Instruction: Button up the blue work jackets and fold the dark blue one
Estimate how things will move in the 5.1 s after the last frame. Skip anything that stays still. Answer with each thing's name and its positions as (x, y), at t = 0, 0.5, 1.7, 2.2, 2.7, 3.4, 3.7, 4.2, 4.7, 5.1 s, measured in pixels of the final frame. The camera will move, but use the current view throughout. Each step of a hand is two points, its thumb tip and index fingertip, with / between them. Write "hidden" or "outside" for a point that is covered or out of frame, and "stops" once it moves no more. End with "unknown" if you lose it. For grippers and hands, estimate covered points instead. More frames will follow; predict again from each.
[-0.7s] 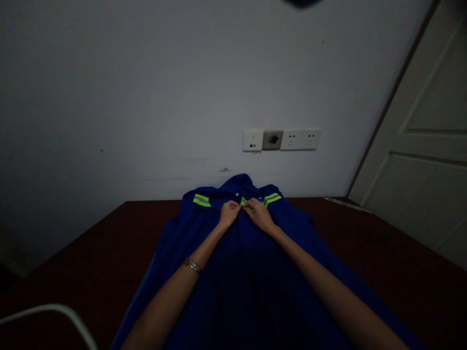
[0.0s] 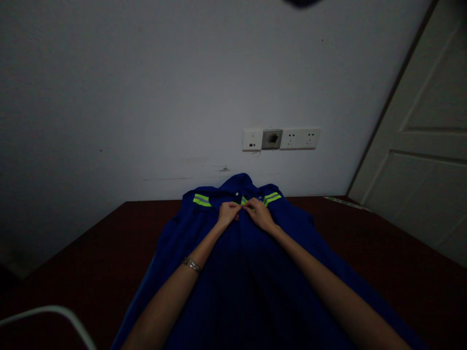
dark blue work jacket with reflective stripes: (244, 264) (244, 264) (245, 263) (244, 263) (245, 263) (244, 268) (243, 276) (243, 275) (238, 271) (235, 264)
left hand: (242, 205)/(241, 209) (241, 205)/(242, 210) (241, 209)/(241, 212) (240, 211)/(241, 212) (239, 210)/(241, 211) (235, 212)/(236, 214) (231, 231)/(235, 231) (233, 236)/(236, 232) (199, 218)/(203, 212) (204, 226)/(207, 217)
right hand: (245, 207)/(244, 208) (246, 207)/(244, 208) (246, 209)/(245, 209) (246, 209)/(245, 209) (245, 208)/(245, 208) (243, 215)/(244, 213) (236, 236)/(243, 231) (246, 234)/(246, 230) (241, 222)/(241, 220) (215, 217)/(208, 209)

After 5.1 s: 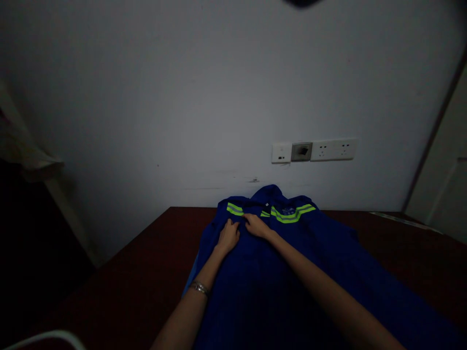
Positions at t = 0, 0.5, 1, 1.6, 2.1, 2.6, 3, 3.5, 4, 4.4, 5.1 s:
dark blue work jacket with reflective stripes: (270, 272) (272, 268) (272, 268) (272, 269) (272, 271) (273, 272) (274, 272) (283, 276) stops
left hand: (238, 231)/(240, 224) (236, 229)/(240, 224) (241, 225)/(242, 222) (246, 224)/(245, 223) (244, 225)/(245, 223) (246, 219)/(247, 219) (247, 219)/(249, 220) (259, 220)/(261, 220) (258, 220)/(261, 221) (259, 220)/(259, 220) (257, 219)/(257, 218)
right hand: (248, 224)/(241, 216) (247, 228)/(244, 221) (249, 218)/(245, 217) (251, 214)/(247, 214) (251, 214)/(248, 214) (251, 215)/(248, 215) (253, 216)/(249, 216) (263, 216)/(260, 215) stops

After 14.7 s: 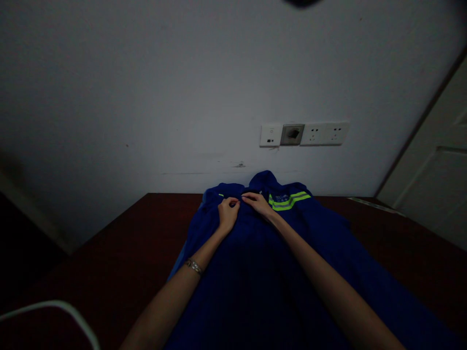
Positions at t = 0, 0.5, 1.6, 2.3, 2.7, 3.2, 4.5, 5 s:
right hand: (243, 199)/(240, 198) (245, 202)/(240, 201) (244, 202)/(239, 202) (244, 202)/(239, 201) (244, 203)/(240, 203) (248, 197)/(249, 193) (241, 203)/(244, 197) (242, 204)/(238, 200)

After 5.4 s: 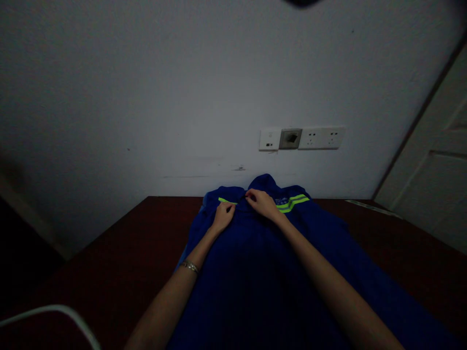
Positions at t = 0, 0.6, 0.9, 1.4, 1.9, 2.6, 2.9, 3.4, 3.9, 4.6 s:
dark blue work jacket with reflective stripes: (262, 265) (263, 265) (264, 268) (267, 270) (266, 269) (267, 276) (268, 276) (266, 269) (263, 260) (263, 254)
left hand: (235, 206)/(238, 207) (228, 216)/(229, 211) (228, 206)/(228, 212) (280, 211)/(280, 206) (294, 224)/(297, 219) (291, 222)/(294, 220) (285, 214)/(288, 212) (283, 211)/(286, 208) (285, 211)/(290, 211) (288, 207)/(293, 208)
right hand: (248, 199)/(246, 197) (292, 196)/(288, 194) (311, 220)/(303, 215) (314, 226)/(306, 217) (315, 226)/(307, 217) (314, 226)/(306, 216) (312, 221)/(306, 218) (302, 224)/(297, 219) (300, 221)/(297, 220) (299, 216)/(298, 217)

